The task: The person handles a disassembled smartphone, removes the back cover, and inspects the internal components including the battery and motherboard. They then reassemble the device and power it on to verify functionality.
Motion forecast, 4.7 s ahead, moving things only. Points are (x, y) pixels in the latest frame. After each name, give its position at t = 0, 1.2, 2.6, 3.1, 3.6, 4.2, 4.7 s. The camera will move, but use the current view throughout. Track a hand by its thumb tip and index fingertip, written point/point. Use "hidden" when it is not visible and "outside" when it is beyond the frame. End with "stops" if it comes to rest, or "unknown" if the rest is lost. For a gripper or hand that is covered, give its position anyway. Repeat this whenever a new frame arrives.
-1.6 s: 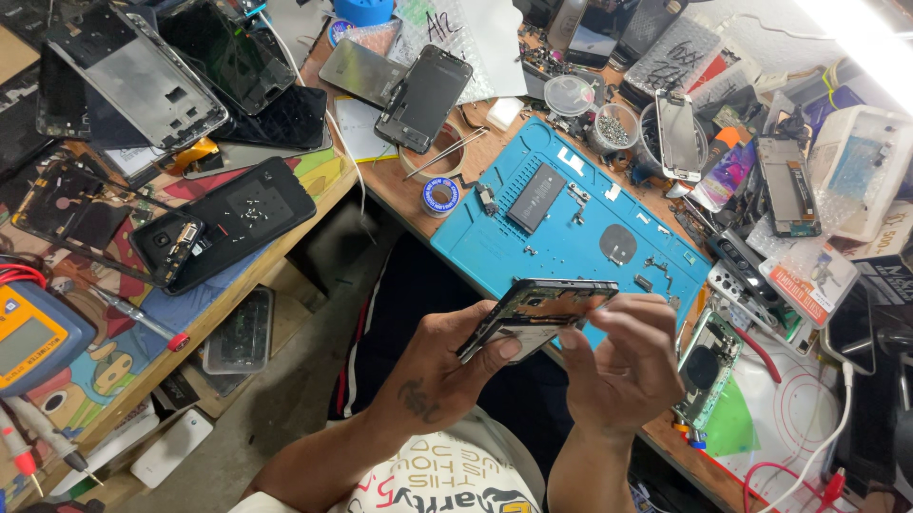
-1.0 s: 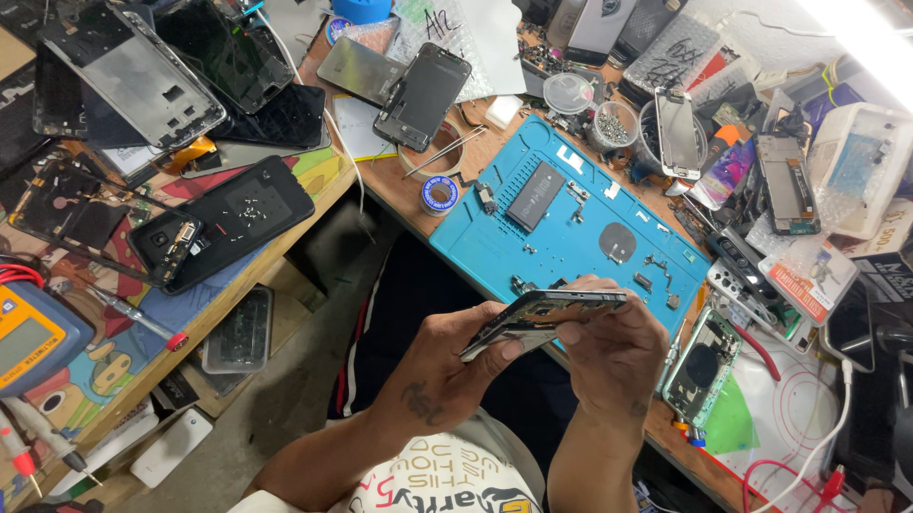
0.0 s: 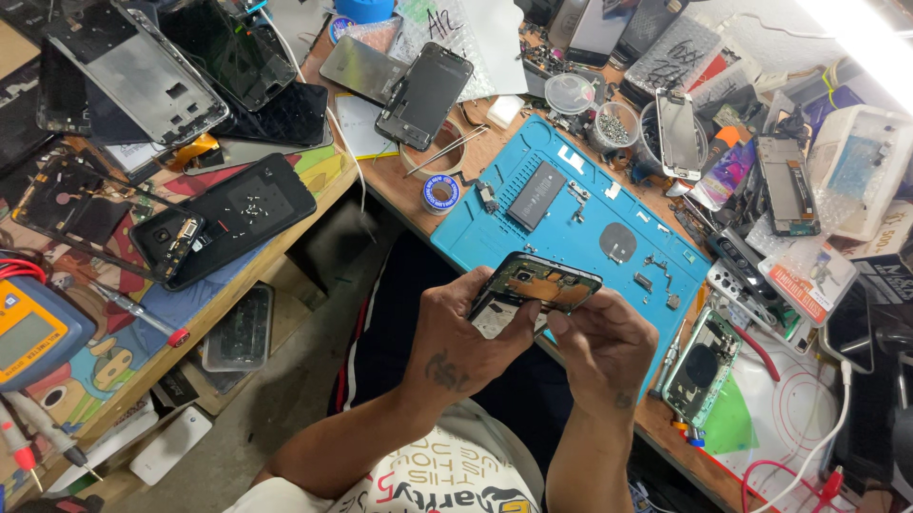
left hand: (536, 308)/(524, 301) (537, 314)/(525, 295) (527, 294)/(515, 289) (524, 303)/(513, 297) (516, 296)/(513, 291) (523, 299)/(518, 294) (526, 299)/(517, 297)
right hand: (557, 315)/(568, 294) (551, 315)/(569, 290) (541, 294)/(552, 275) (537, 301)/(542, 275) (544, 312)/(551, 269) (551, 298)/(559, 275) (553, 299)/(563, 280)

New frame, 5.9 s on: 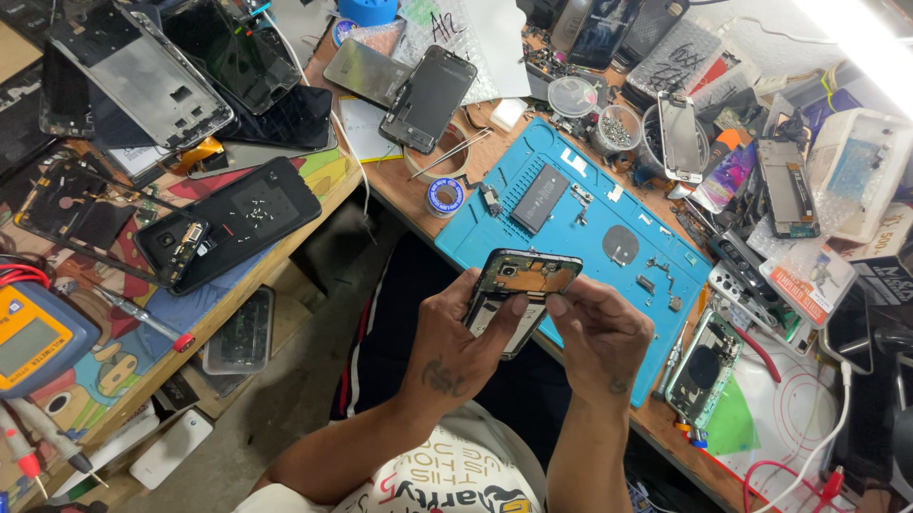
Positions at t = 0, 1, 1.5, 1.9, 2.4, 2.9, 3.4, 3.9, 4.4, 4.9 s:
black Infinix smartphone with exposed back: (516, 301) (517, 304) (518, 307) (519, 309) (519, 308) (518, 309) (519, 311) (514, 305) (496, 273) (527, 278)
left hand: (526, 298)/(519, 299) (528, 300)/(522, 302) (527, 305)/(524, 300) (529, 308)/(525, 304) (531, 306)/(525, 299) (531, 306)/(523, 302) (529, 313)/(520, 305) (527, 300)/(519, 296) (495, 271)/(502, 255) (508, 294)/(524, 263)
right hand: (556, 300)/(566, 278) (554, 298)/(566, 281) (554, 306)/(563, 288) (558, 309)/(566, 292) (545, 306)/(557, 287) (547, 306)/(560, 289) (544, 311)/(560, 294) (540, 299)/(554, 282) (470, 346)/(531, 266) (509, 352)/(542, 262)

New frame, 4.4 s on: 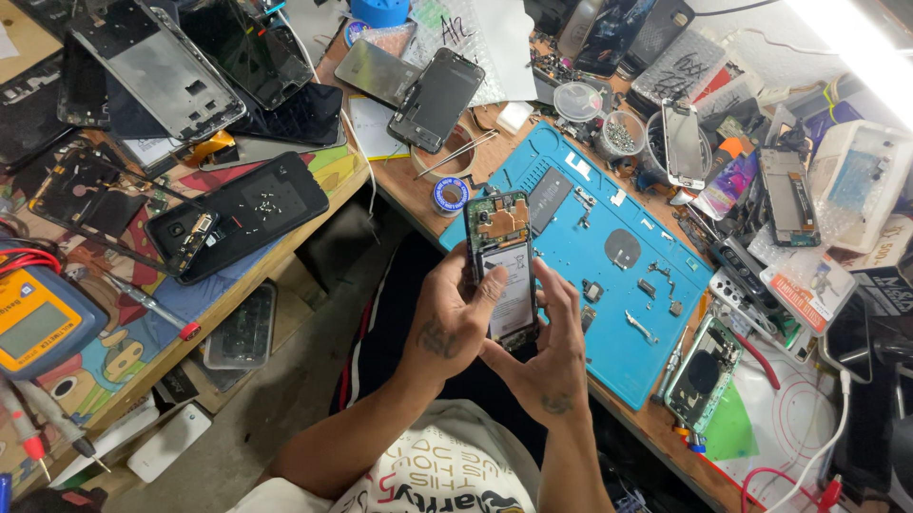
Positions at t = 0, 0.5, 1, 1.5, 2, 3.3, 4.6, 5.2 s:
black Infinix smartphone with exposed back: (504, 271) (534, 276) (551, 283) (558, 274) (558, 280) (572, 284) stops
left hand: (503, 267)/(510, 253) (516, 290)/(532, 261) (535, 292)/(544, 273) (540, 292)/(548, 275) (539, 301)/(546, 282) (552, 308)/(558, 290) stops
right hand: (477, 342)/(539, 265) (516, 347)/(549, 261) (530, 344)/(563, 263) (526, 344)/(566, 264) (526, 350)/(568, 269) (536, 358)/(580, 280) stops

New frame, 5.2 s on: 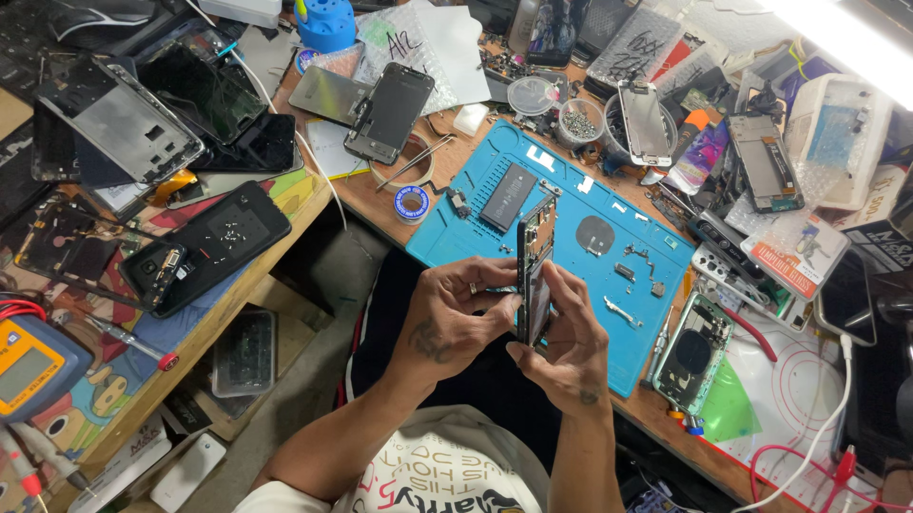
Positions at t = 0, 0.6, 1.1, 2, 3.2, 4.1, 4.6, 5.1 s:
black Infinix smartphone with exposed back: (535, 271) (538, 272) (571, 289) (534, 298) (486, 328) (537, 366) (530, 373) (532, 373)
left hand: (517, 298)/(522, 277) (523, 299)/(526, 279) (509, 274)/(515, 257) (520, 314)/(514, 308) (472, 342)/(471, 346) (491, 416)/(492, 408) (486, 412)/(487, 408) (488, 403)/(486, 402)
right hand: (510, 347)/(545, 267) (511, 349)/(547, 268) (599, 364)/(552, 275) (593, 325)/(517, 289) (514, 360)/(507, 346) (545, 413)/(544, 393) (536, 419)/(537, 402) (534, 418)/(534, 400)

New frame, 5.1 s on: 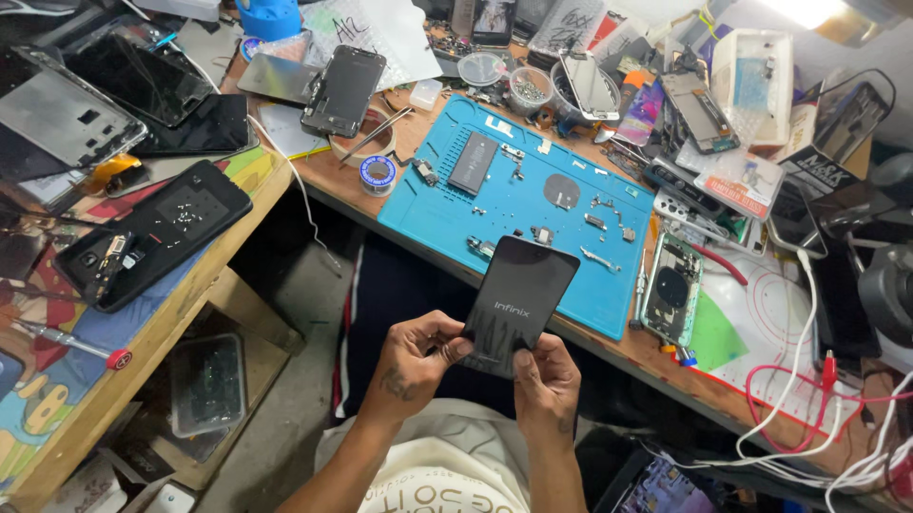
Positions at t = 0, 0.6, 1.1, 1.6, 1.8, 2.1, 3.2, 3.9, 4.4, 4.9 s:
black Infinix smartphone with exposed back: (514, 306) (591, 210) (554, 246) (552, 247) (544, 242) (550, 245) (548, 247) (547, 246) (539, 244) (536, 248)
left hand: (475, 340)/(473, 341) (522, 257)/(525, 244) (509, 284)/(503, 275) (507, 283)/(500, 277) (501, 279)/(497, 273) (505, 283)/(497, 279) (506, 284)/(502, 281) (503, 283)/(499, 280) stops
right hand: (522, 352)/(520, 336) (578, 276)/(595, 262) (552, 300)/(560, 283) (549, 300)/(556, 283) (544, 294)/(550, 280) (548, 297)/(554, 284) (548, 298)/(554, 283) (545, 300)/(553, 286) (542, 293)/(546, 280) (540, 297)/(546, 282)

